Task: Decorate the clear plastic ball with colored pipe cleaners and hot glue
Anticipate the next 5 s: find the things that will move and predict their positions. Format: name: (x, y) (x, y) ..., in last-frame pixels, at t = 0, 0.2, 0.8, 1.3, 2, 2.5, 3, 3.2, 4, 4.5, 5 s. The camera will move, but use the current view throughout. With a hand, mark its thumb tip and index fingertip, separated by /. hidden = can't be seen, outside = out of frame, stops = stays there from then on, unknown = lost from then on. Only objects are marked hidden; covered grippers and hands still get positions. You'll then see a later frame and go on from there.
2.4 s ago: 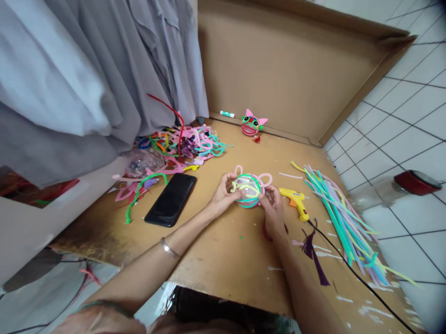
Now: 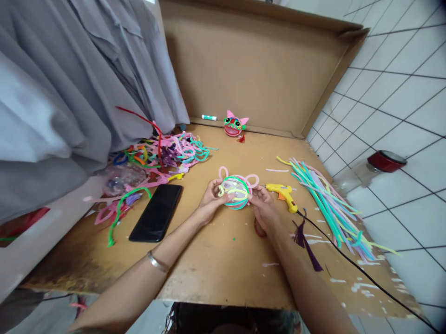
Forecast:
right hand: (247, 195)/(252, 188) (247, 196)/(252, 189) (248, 196)/(252, 189) (249, 196)/(255, 194) (249, 197)/(250, 196) (251, 196)/(248, 196) (248, 195)/(248, 195) (248, 195)/(249, 195) (249, 195)/(250, 198) (249, 196)/(252, 198) (249, 197)/(253, 194)

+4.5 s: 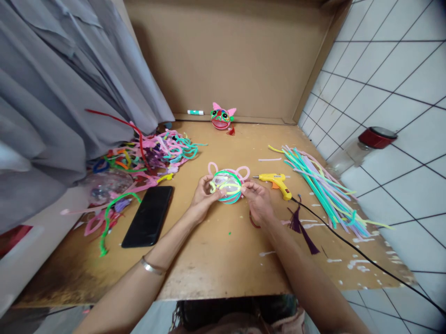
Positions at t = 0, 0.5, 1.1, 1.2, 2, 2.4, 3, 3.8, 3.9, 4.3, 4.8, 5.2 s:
left hand: (225, 190)/(213, 179) (225, 191)/(212, 179) (226, 192)/(214, 180) (227, 192)/(214, 180) (233, 195)/(213, 180) (235, 198)/(214, 182) (233, 196)/(212, 180) (228, 193)/(210, 179) stops

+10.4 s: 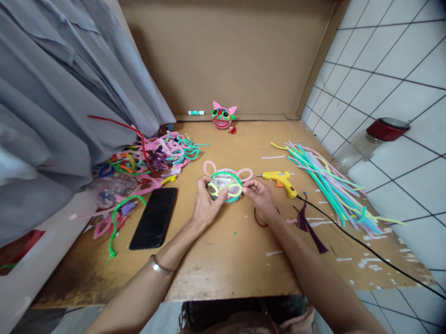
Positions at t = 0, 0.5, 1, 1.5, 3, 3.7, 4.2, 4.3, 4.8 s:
right hand: (240, 188)/(245, 188) (241, 188)/(244, 189) (240, 189)/(244, 190) (241, 189)/(246, 190) (243, 188)/(247, 189) (243, 188)/(246, 189) (243, 186)/(244, 188) (244, 184)/(244, 186) (250, 182)/(254, 193)

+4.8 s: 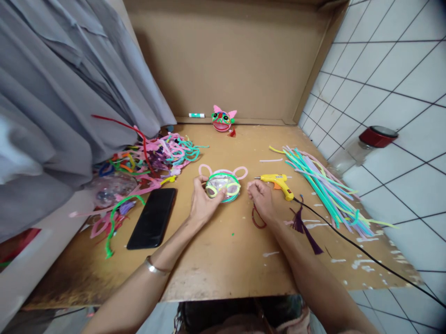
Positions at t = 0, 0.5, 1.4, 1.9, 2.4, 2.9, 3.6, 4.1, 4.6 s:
left hand: (223, 190)/(208, 180) (224, 190)/(208, 181) (225, 191)/(210, 181) (227, 192)/(211, 181) (233, 198)/(214, 178) (233, 198)/(215, 179) (232, 199)/(215, 178) (232, 198)/(214, 179) (229, 194)/(212, 181)
right hand: (249, 184)/(252, 194) (241, 190)/(235, 186) (241, 193)/(232, 189) (241, 191)/(232, 187) (241, 193)/(236, 187) (243, 191)/(237, 188) (246, 193)/(236, 184) (249, 193)/(236, 186) (246, 194)/(233, 188)

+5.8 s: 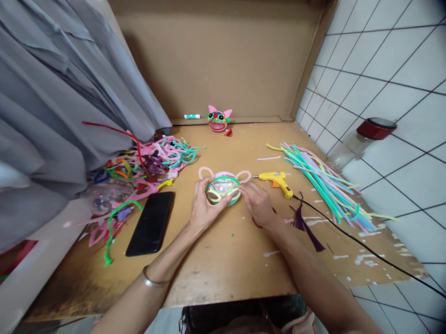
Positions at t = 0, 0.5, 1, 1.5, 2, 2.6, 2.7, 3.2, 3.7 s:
right hand: (241, 191)/(234, 192) (241, 189)/(236, 193) (242, 188)/(235, 189) (241, 188)/(234, 189) (240, 193)/(234, 181) (239, 192)/(234, 182) (240, 192)/(235, 182) (240, 192)/(234, 183) (241, 190)/(237, 190)

